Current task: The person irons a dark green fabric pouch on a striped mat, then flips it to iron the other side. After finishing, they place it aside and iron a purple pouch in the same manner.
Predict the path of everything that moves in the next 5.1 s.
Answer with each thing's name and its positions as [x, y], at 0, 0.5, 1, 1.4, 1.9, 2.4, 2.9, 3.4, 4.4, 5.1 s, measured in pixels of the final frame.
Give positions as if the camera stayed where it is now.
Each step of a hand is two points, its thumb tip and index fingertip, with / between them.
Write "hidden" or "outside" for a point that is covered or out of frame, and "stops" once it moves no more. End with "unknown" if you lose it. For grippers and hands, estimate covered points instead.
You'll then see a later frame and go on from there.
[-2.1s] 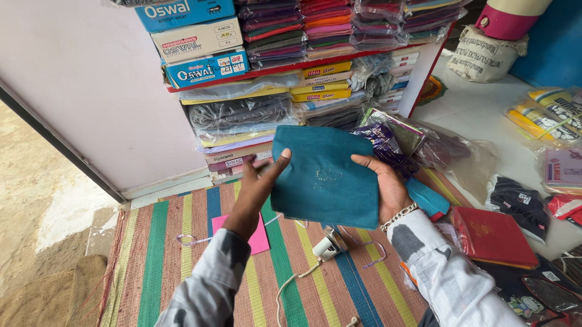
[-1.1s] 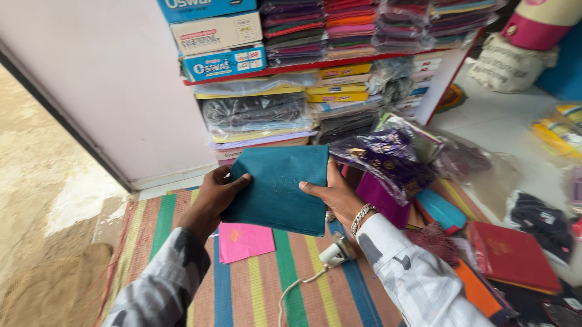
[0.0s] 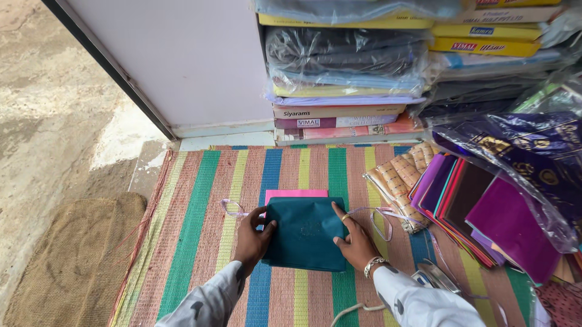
dark green fabric pouch: [306, 233] [300, 225] stops
left hand: [276, 223]/[267, 208] [272, 226]/[267, 211] [268, 226]/[262, 212] [269, 225]/[263, 213] [269, 225]/[264, 214] [288, 223]/[271, 197] [297, 234]/[281, 195] [291, 257]/[283, 200] [295, 245]/[293, 224] [338, 255]/[327, 218]
right hand: [335, 242]/[335, 202] [329, 236]/[337, 212] [326, 242]/[327, 218] [327, 240]/[327, 222] [327, 240]/[328, 224] [317, 236]/[318, 211] [308, 234]/[311, 208] [308, 236]/[310, 211] [303, 243]/[300, 222] [357, 269]/[347, 232]

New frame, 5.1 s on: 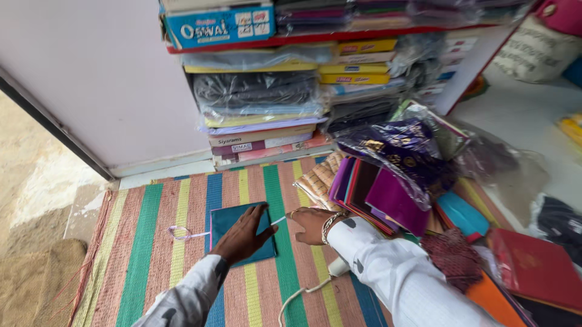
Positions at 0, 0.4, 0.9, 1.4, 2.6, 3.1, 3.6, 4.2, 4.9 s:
purple fabric pouch: [397, 202] [397, 202] [397, 202] [397, 202] [428, 152] [400, 200] [380, 198] [399, 230] [395, 221]
left hand: [278, 227]/[268, 203] [388, 215]/[378, 198] [397, 202]/[391, 187] [392, 198]/[380, 190] [420, 149]/[406, 141] [417, 186]/[363, 156] [348, 197]/[339, 180] [363, 225]/[348, 200] [368, 219]/[341, 202]
right hand: [295, 237]/[286, 212] [390, 236]/[378, 202] [481, 227]/[467, 194] [467, 243]/[452, 206] [440, 208]/[478, 148] [449, 193]/[431, 182] [428, 215]/[410, 182] [435, 252]/[426, 218] [437, 240]/[428, 216]

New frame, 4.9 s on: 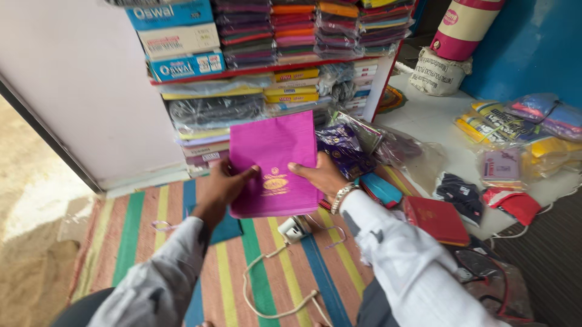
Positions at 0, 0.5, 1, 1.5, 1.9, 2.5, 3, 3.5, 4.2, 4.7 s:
purple fabric pouch: [274, 165] [291, 160] [299, 160] [304, 172] [283, 207] [283, 181] stops
white electric iron: [295, 228] [295, 228] [295, 228] [269, 221] [254, 228] [281, 237] [279, 236] [276, 233] [269, 227] [267, 242]
left hand: [259, 165]/[249, 162] [241, 177]/[245, 184] [294, 235]/[278, 217] [270, 210]/[265, 213] [258, 213]/[250, 221] [292, 221]/[284, 222] [284, 224]/[279, 223] [277, 222]/[275, 220] [274, 213]/[266, 214] [271, 228]/[263, 232]
right hand: [289, 168]/[292, 162] [300, 176]/[304, 168] [317, 182]/[319, 180] [332, 198]/[332, 200] [297, 249]/[308, 239] [300, 252]/[304, 224] stops

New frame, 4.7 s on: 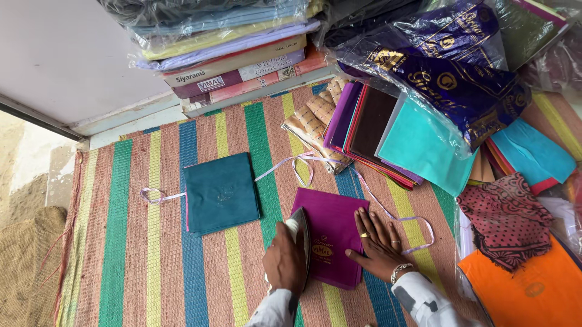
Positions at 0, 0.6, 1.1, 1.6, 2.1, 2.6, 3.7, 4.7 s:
white electric iron: [294, 242] [306, 236] [316, 243] [325, 239] [335, 225] [338, 239] [311, 227] [303, 248]
left hand: [300, 229]/[287, 233] [312, 231]/[302, 226] [326, 232]/[312, 231] [340, 228]/[327, 224] [353, 216]/[341, 213] [353, 233]/[345, 227] [325, 217]/[312, 216] [309, 241]/[297, 239]
right hand: [347, 253]/[358, 213] [347, 254]/[358, 214] [349, 258]/[358, 213] [357, 259]/[366, 218] [379, 247]/[382, 211] [379, 243]/[389, 209] [354, 252]/[364, 214] [349, 255]/[362, 215]

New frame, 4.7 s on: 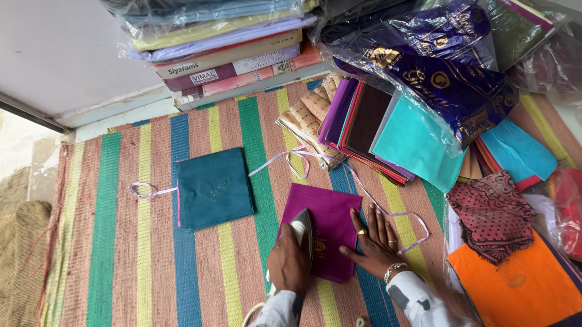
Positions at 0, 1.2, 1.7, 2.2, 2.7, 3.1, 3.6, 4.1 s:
purple fabric pouch: [323, 231] [323, 231] [307, 232] [315, 203] [331, 212] [335, 239] [310, 225] [316, 226]
white electric iron: [296, 241] [317, 271] [276, 237] [256, 230] [271, 236] [295, 253] [305, 247] [319, 241]
left hand: [302, 234]/[291, 232] [330, 278]/[325, 258] [283, 227]/[263, 225] [255, 209]/[245, 216] [277, 219]/[253, 213] [305, 245]/[284, 232] [320, 246]/[302, 238] [346, 241]/[324, 226]
right hand: [341, 249]/[354, 209] [360, 229]/[358, 208] [319, 209]/[319, 182] [339, 197]/[327, 192] [350, 236]/[355, 208] [361, 263]/[363, 226] [340, 245]/[348, 215] [351, 246]/[354, 214]

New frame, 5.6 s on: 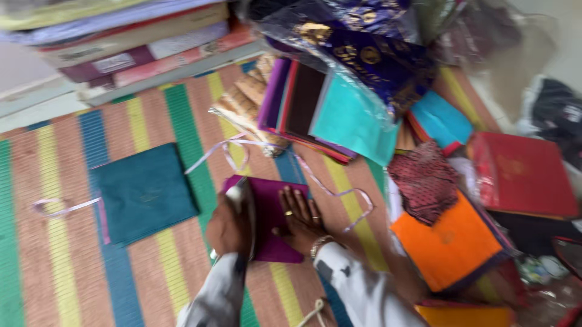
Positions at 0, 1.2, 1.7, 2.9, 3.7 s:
white electric iron: [237, 209] [245, 214] [234, 243] [274, 238] [229, 240]
left hand: [245, 197]/[227, 194] [251, 201]/[235, 205] [241, 230]/[225, 229] [296, 230]/[285, 222] [224, 235]/[210, 237]
right hand: [275, 231]/[284, 193] [284, 226]/[290, 192] [290, 217]/[301, 186] [316, 215]/[318, 182] [292, 219]/[304, 192]

